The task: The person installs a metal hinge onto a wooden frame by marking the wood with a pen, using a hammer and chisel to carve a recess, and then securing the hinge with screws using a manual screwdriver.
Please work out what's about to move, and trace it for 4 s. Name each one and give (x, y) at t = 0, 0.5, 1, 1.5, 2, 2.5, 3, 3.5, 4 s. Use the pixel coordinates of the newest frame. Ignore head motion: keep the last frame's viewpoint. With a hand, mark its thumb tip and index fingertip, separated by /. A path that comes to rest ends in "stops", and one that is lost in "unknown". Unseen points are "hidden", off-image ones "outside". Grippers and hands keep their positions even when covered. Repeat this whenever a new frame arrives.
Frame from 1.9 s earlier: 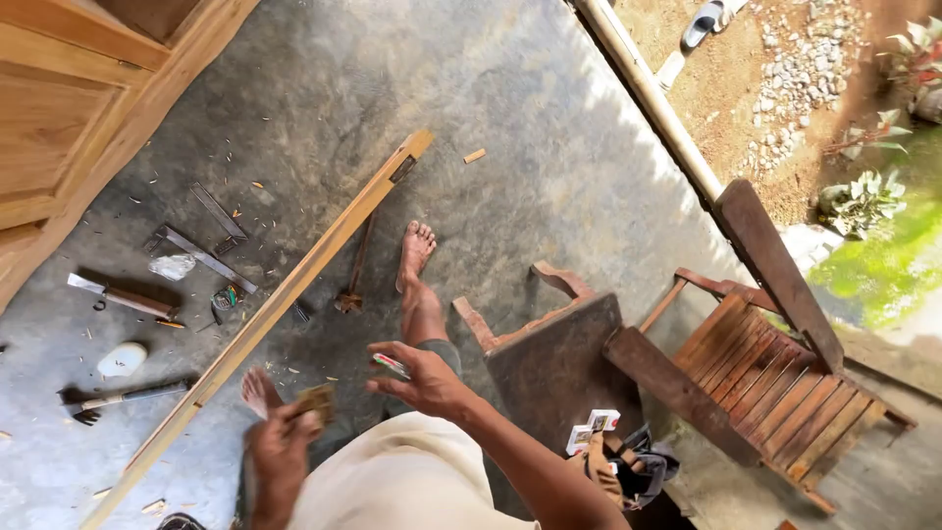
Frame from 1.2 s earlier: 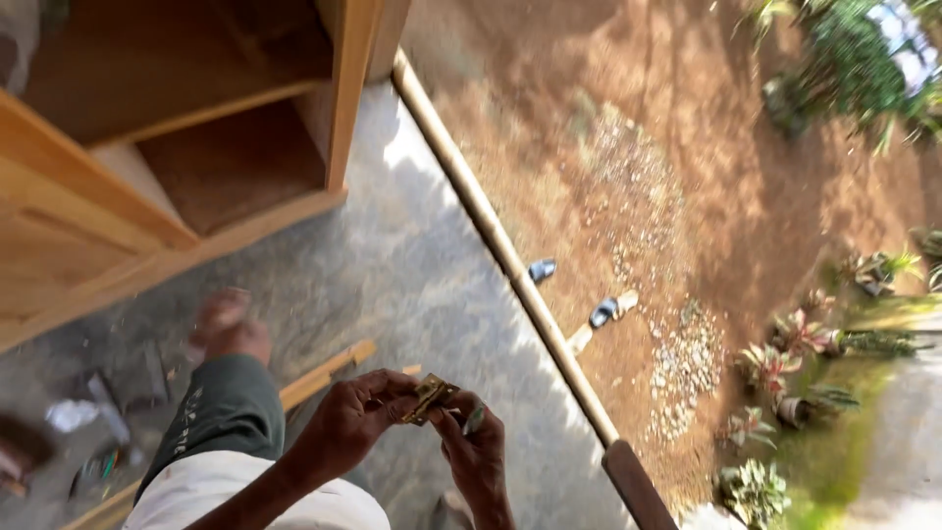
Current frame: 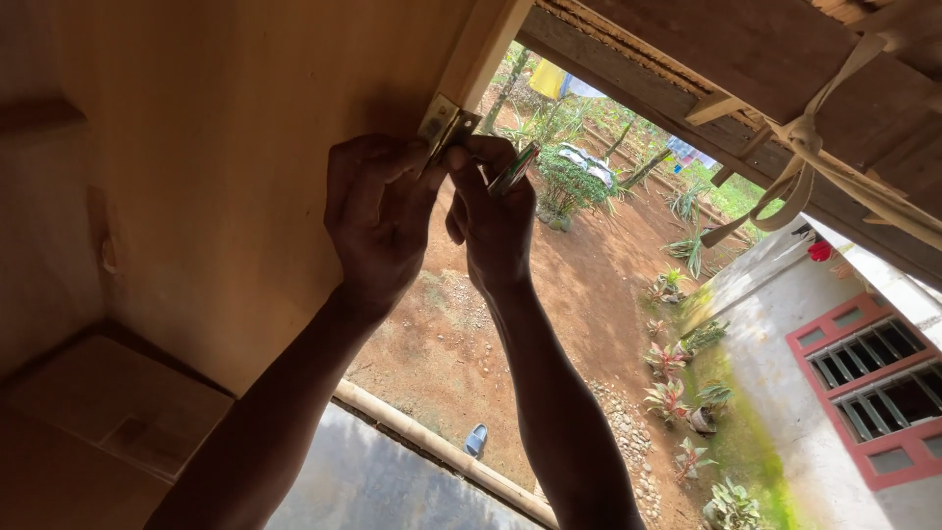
brass hinge: (445, 130) (432, 127) (444, 128) (445, 132) (434, 134) (430, 135) (425, 140) (433, 134) (442, 136)
clear multicolour pen: (514, 169) (495, 190) (495, 199) (498, 206) (500, 196) (571, 198) (585, 189) (669, 177) (595, 109)
left hand: (440, 165)/(425, 149) (433, 155)/(431, 178) (448, 155)/(441, 187) (443, 153)/(444, 189) (447, 149)/(436, 173) (439, 144)/(430, 160) (445, 137)/(428, 133) (444, 140)/(436, 160) (452, 144)/(439, 161)
right hand: (452, 155)/(459, 148) (428, 144)/(454, 132) (442, 140)/(461, 142) (445, 147)/(460, 147) (442, 152)/(452, 153) (514, 155)/(519, 155) (516, 148)/(527, 138) (645, 133)/(617, 109) (528, 98)/(502, 107)

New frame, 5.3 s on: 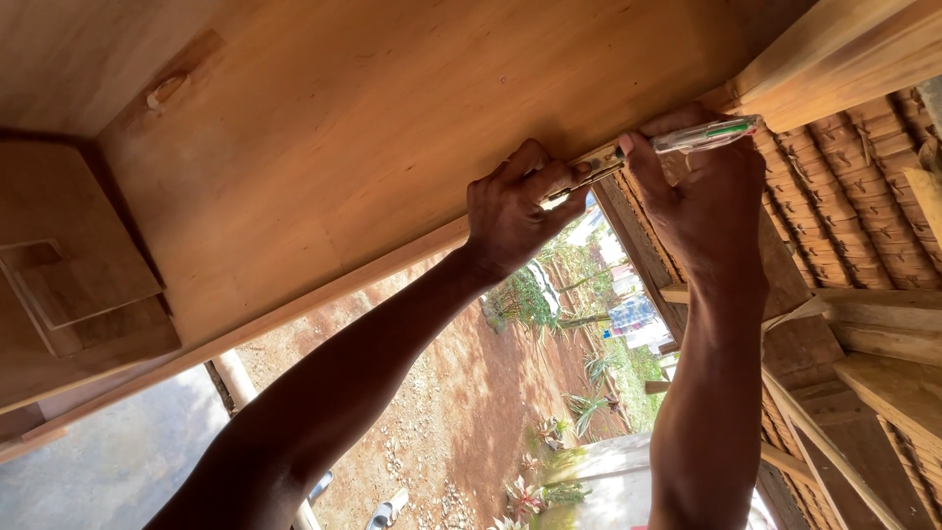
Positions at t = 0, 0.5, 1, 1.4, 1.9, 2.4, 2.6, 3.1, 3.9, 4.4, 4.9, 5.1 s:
clear multicolour pen: (692, 138) (675, 122) (662, 113) (672, 101) (683, 98) (709, 117) (694, 117) (680, 87) (629, 86) (687, 67) stops
left hand: (599, 185)/(571, 187) (588, 182)/(579, 173) stops
right hand: (625, 134)/(642, 140) (611, 134)/(633, 135) (611, 130)/(635, 126) (609, 123)/(642, 124) (623, 116)/(632, 117) (625, 115)/(636, 135) (620, 122)/(631, 128) (607, 107)/(618, 120) (572, 121)/(580, 122) (627, 95)/(644, 101) (630, 95)/(647, 108) (623, 99)/(644, 115)

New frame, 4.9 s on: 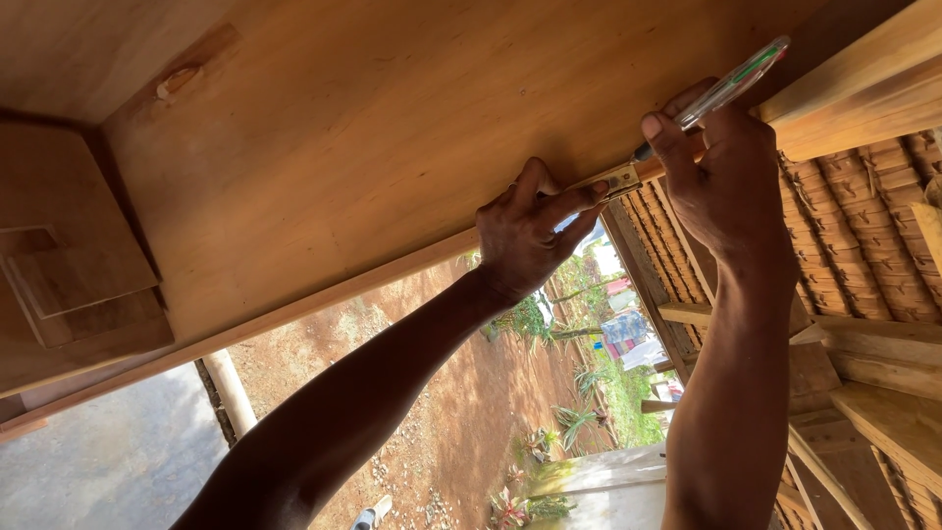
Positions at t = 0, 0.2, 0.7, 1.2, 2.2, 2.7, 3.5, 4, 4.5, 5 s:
brass hinge: (612, 184) (613, 183) (596, 197) (272, 500) outside outside hidden hidden outside hidden
clear multicolour pen: (712, 97) (707, 99) (639, 123) (656, 461) outside outside outside outside outside hidden
left hand: (601, 197)/(601, 190) (601, 197)/(601, 188) (604, 197)/(605, 187) (485, 313)/(494, 302) outside outside unknown
right hand: (652, 120)/(667, 133) (645, 124)/(664, 140) (588, 155)/(604, 143) (604, 400)/(576, 402) outside outside outside outside outside unknown

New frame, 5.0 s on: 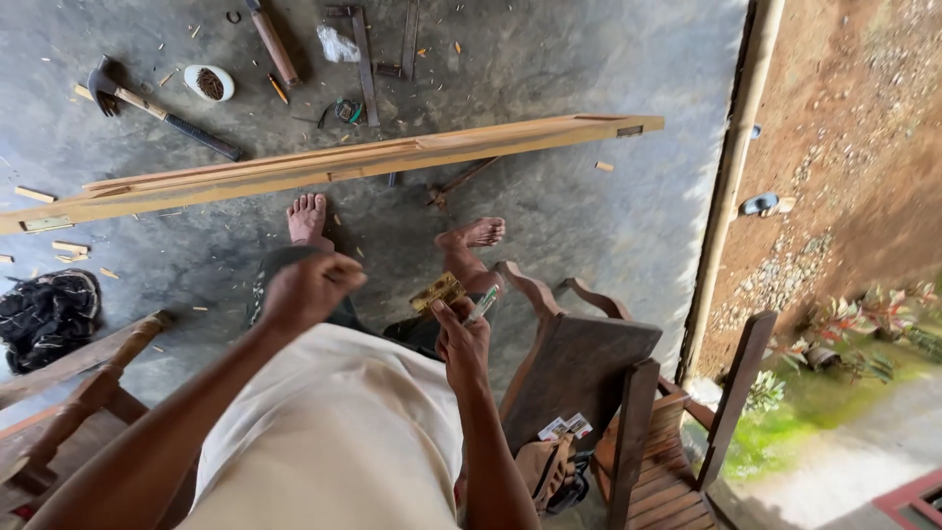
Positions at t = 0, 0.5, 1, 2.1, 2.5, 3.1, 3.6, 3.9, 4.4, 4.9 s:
brass hinge: (437, 294) (367, 193) (388, 188) (397, 196) (358, 171) (352, 170) stops
clear multicolour pen: (483, 305) (393, 194) (414, 199) (423, 204) (390, 181) (380, 183) (379, 184) (372, 206) (372, 179) (369, 173)
wooden cabinet door: (309, 171) (350, 163) (369, 155) (338, 146) (335, 145) (347, 160) (350, 160) (351, 158) (358, 160) (354, 150)
left hand: (363, 274)/(359, 258) (305, 194)/(305, 159) (292, 175)/(296, 159) (304, 183)/(303, 155) (310, 185)/(303, 145) (316, 188)/(316, 165) (331, 167)/(324, 169) (330, 167)/(325, 166) (336, 176)/(319, 147) (336, 188)/(311, 165)
right hand: (438, 298)/(443, 309) (363, 197)/(370, 206) (387, 192)/(389, 189) (398, 208)/(404, 195) (359, 183)/(369, 172) (351, 179)/(360, 177) (352, 177)/(361, 175) (362, 178)/(363, 169) (369, 168)/(369, 157) (361, 180)/(357, 163)

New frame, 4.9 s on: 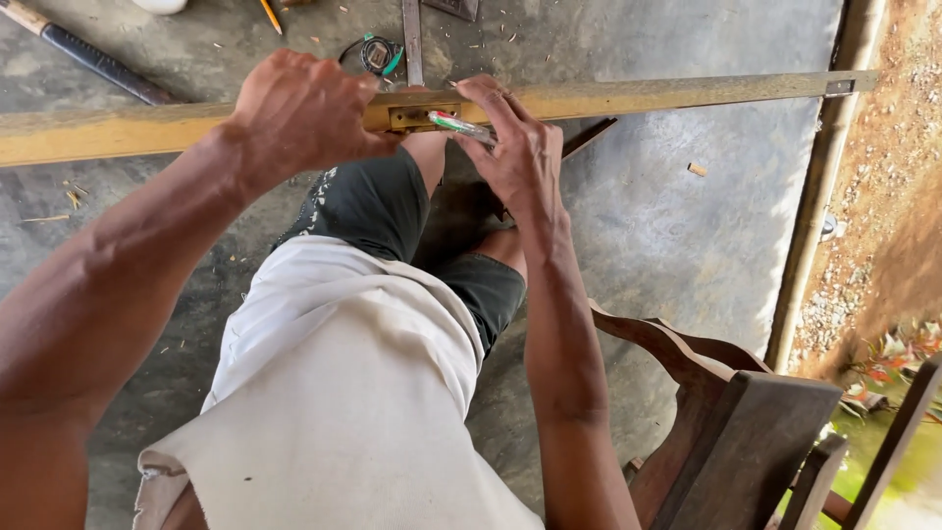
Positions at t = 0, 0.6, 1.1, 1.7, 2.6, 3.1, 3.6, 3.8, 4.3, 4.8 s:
brass hinge: (422, 116) (397, 94) (384, 77) (385, 86) (390, 89) (396, 110) stops
clear multicolour pen: (462, 127) (570, 156) outside (330, 15) (336, 31) stops
wooden cabinet door: (405, 112) (384, 44) (315, 10) (291, 9) (322, 34) (378, 102) (269, 117) stops
claw hammer: (71, 47) (71, 47) (71, 47) (71, 47) (71, 47) (71, 47) (71, 47) (71, 47) outside (183, 352)
small metal nail: hidden hidden hidden hidden hidden (439, 60) (476, 206) (485, 242) hidden hidden
left hand: (403, 148)/(347, 104) (360, 104)/(372, 58) (349, 83)/(367, 71) (354, 87)/(353, 99) (351, 103)/(373, 86) (372, 131)/(363, 79) (274, 214)/(274, 210) (137, 101)/(104, 95) (59, 82)/(62, 85) (171, 421)/(157, 419)
right hand: (452, 137)/(460, 86) (549, 153)/(548, 161) outside (327, 57)/(320, 50) outside (450, 66)/(448, 53) (485, 200)/(479, 171) (480, 248)/(480, 231) (419, 260)/(414, 252) (290, 285)/(285, 290)

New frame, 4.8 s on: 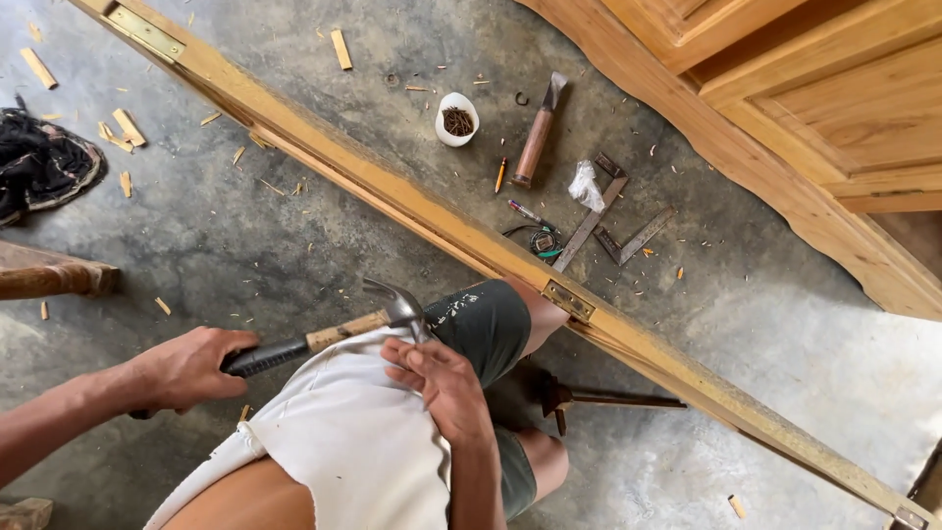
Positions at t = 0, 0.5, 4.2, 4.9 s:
brass hinge: (568, 300) (568, 300) (569, 296) (586, 294)
wooden cabinet door: (471, 247) (471, 247) (535, 279) (552, 276)
claw hammer: (306, 344) (501, 425) (612, 323) (733, 390)
left hand: (233, 382)/(228, 373) (407, 406)/(415, 395) (576, 286)/(582, 280) (579, 266)/(590, 277)
right hand: (412, 356)/(404, 356) (536, 448)/(559, 427) (570, 302)/(581, 302) (703, 427)/(755, 416)

